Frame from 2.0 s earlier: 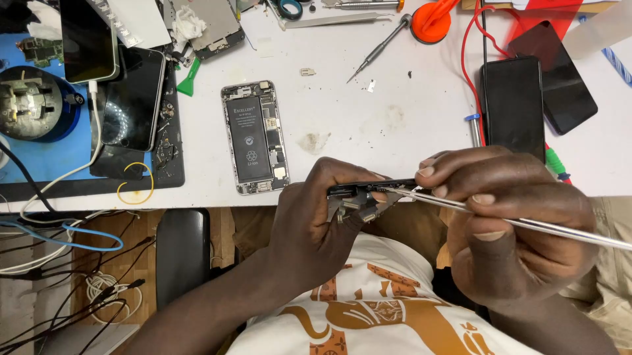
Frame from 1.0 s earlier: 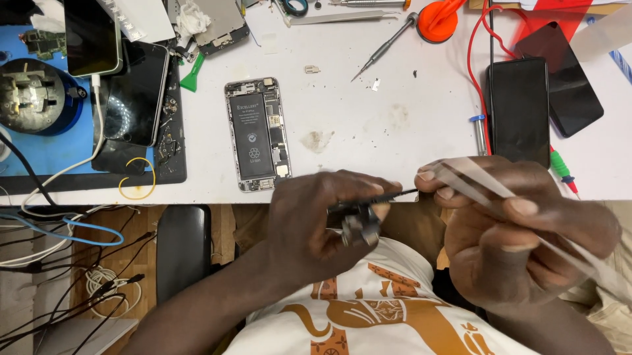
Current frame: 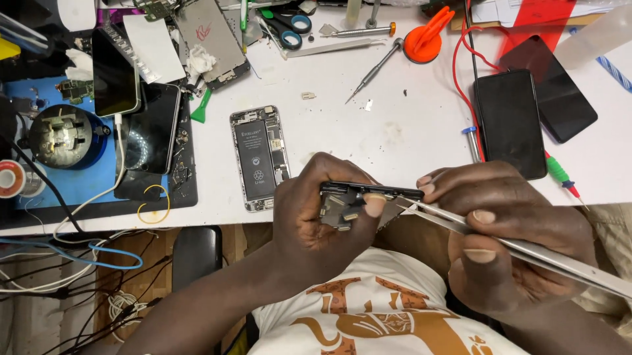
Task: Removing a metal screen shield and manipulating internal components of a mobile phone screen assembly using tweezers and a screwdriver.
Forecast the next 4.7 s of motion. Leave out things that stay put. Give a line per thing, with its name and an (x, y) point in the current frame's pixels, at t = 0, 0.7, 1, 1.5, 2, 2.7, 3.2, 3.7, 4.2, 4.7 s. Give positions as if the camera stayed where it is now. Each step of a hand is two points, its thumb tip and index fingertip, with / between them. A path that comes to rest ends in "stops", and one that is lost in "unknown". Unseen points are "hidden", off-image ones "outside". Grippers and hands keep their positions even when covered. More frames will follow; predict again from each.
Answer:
phone screen assembly: (367, 200) (377, 211) (381, 201) (378, 207) (363, 213) (364, 235) (360, 217) (358, 216) (359, 225) (360, 236)
long metal tweezers: (518, 248) (475, 223) (473, 215) (456, 198) (449, 218) (450, 241) (443, 222) (444, 223) (445, 230) (444, 241)
left hand: (377, 197)/(363, 188) (388, 220)/(375, 202) (391, 211)/(384, 200) (385, 188)/(374, 192) (375, 223)/(365, 214) (377, 241)/(368, 226) (378, 223)/(367, 216) (373, 223)/(365, 211) (374, 227)/(367, 213) (373, 240)/(367, 221)
right hand: (484, 244)/(479, 220) (415, 213)/(444, 205) (411, 199)/(438, 188) (397, 188)/(419, 176) (396, 209)/(421, 204) (394, 233)/(423, 237) (392, 214)/(412, 208) (390, 214)/(410, 208) (394, 224)/(416, 216) (393, 235)/(416, 238)

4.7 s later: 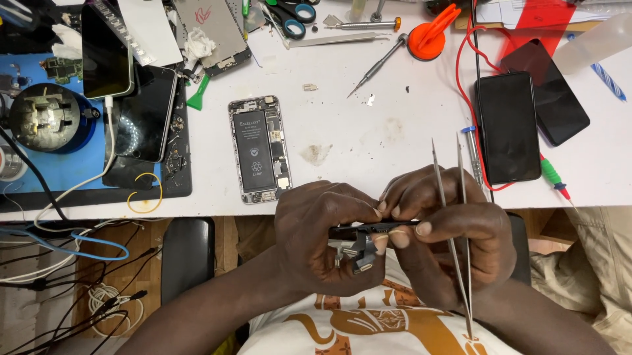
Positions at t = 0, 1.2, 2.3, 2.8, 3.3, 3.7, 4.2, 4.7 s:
phone screen assembly: (370, 230) (334, 230) (311, 203) (313, 202) (319, 197) (331, 202) stops
long metal tweezers: (457, 237) (477, 152) (361, 62) (354, 64) (388, 212) (388, 213) (385, 212) (378, 210)
small metal shield bracket: (310, 87) (310, 87) (310, 87) (303, 84) (342, 148) stops
left hand: (384, 234)/(377, 215) (338, 176)/(340, 186) (307, 151)/(314, 147) (307, 148)/(317, 151) (313, 144)/(324, 154) (325, 149)/(338, 155) stops
right hand: (403, 229)/(429, 232) (437, 133)/(440, 137) (337, 68)/(344, 65) (331, 67)/(338, 72) (376, 205)/(373, 196) (384, 211)/(376, 201) (384, 213)/(373, 199) (377, 218)/(369, 202)

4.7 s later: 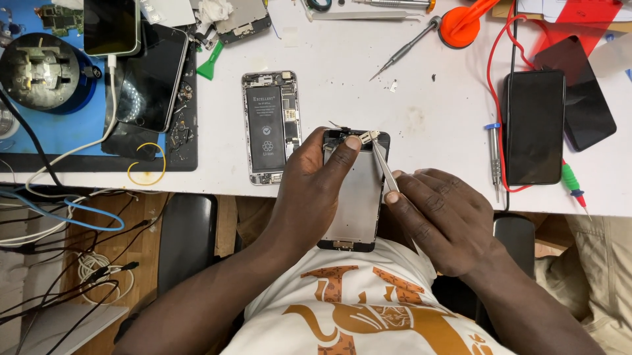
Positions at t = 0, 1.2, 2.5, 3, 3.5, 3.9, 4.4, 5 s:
phone screen assembly: (355, 191) (370, 208) (375, 205) (384, 200) (388, 187) (405, 137) (431, 152) (430, 138)
long metal tweezers: (403, 205) (450, 162) (471, 181) (544, 240) (537, 207) outside outside outside
small metal shield bracket: (367, 137) (387, 163) (386, 180) (397, 183) (396, 174) hidden hidden hidden
left hand: (353, 136)/(364, 143) (378, 165)/(376, 180) (386, 186)/(379, 186) (387, 190)/(377, 185) (386, 185)/(383, 167) (414, 139)/(412, 114) (449, 157)/(445, 126) (433, 155)/(444, 114)
right hand: (401, 213)/(393, 196) (397, 174)/(413, 178) (401, 192)/(428, 193) (540, 198)/(480, 183) (480, 194)/(505, 176) (602, 186)/outside outside outside

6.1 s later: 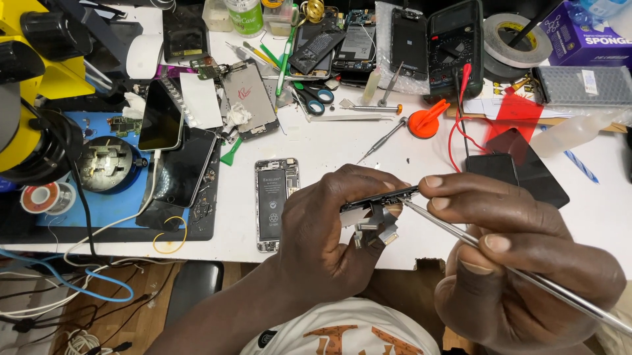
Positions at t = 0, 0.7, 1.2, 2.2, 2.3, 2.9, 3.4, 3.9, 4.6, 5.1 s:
phone screen assembly: (375, 204) (371, 204) (372, 206) (376, 229) (377, 229) (374, 227) (373, 228) (372, 225) (379, 207) (380, 227)
long metal tweezers: (519, 268) (521, 264) (521, 268) (495, 298) (496, 298) (507, 294) (504, 295) (507, 292) (545, 254) (443, 208)
left hand: (388, 220)/(386, 186) (388, 214)/(381, 189) (387, 217)/(382, 193) (367, 245)/(380, 218) (373, 245)/(381, 217) (390, 235)/(378, 214) (387, 244)/(376, 214) (386, 231)/(377, 215) (380, 201)/(369, 193) (387, 190)/(382, 196)
right hand: (478, 248)/(510, 248) (472, 240)/(502, 235) (489, 252)/(507, 252) (487, 293)/(449, 254) (489, 291)/(451, 258) (476, 278)/(447, 243) (490, 277)/(455, 243) (475, 274)/(448, 233) (510, 239)/(529, 233) (406, 188)/(441, 176)

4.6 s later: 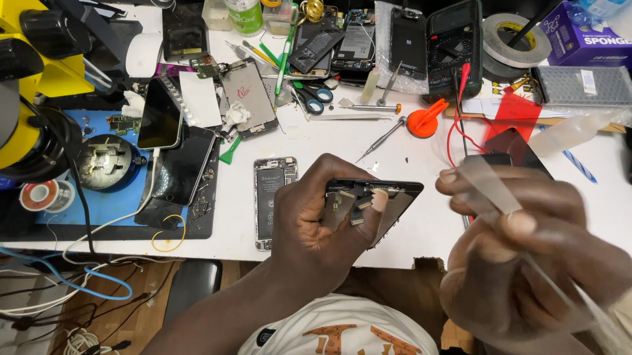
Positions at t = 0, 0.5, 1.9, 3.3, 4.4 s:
phone screen assembly: (377, 205) (378, 225) (334, 248) (342, 266) (351, 287)
long metal tweezers: (538, 247) (439, 203) (430, 203) (398, 198) (398, 198)
small metal shield bracket: hidden hidden (345, 200) (353, 223) (365, 243)
blue-capped precision screwdriver: hidden hidden hidden (458, 226) (460, 211)
left hand: (379, 198)/(367, 191) (385, 188)/(380, 194) (340, 195)/(334, 203) (355, 220)/(351, 227) (363, 237)/(367, 245)
right hand: (507, 236)/(526, 230) (404, 186)/(439, 174) (433, 202)/(416, 191) (356, 224)/(353, 225) (468, 222)/(473, 218)

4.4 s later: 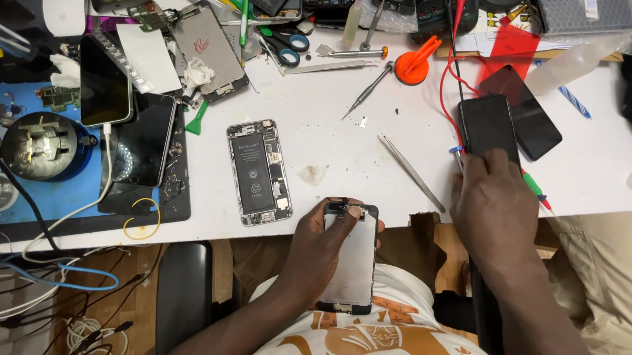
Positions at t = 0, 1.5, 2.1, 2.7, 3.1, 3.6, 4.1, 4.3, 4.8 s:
phone screen assembly: (350, 258) (350, 253) (329, 227) (320, 226) (328, 227) stops
small metal shield bracket: (360, 211) (357, 206) (336, 182) (331, 183) (337, 184) stops
blue-capped precision screwdriver: (460, 166) (422, 167) (428, 121) (324, 113) (364, 138) (319, 128) (313, 125) (315, 122) (353, 157)
left hand: (358, 205)/(363, 212) (354, 198)/(361, 204) (333, 176)/(334, 187) (327, 181)/(334, 165) (328, 184)/(323, 152) (330, 184)/(339, 177) (327, 184)/(336, 178) (329, 183)/(336, 178) (327, 183)/(327, 154)
right hand: (465, 175)/(470, 171) (408, 177)/(463, 137) (421, 125)/(493, 91) (338, 119)/(353, 87) (375, 144)/(409, 106) (334, 130)/(344, 119) (332, 125)/(337, 115) (331, 122)/(339, 113) (377, 163)/(400, 131)

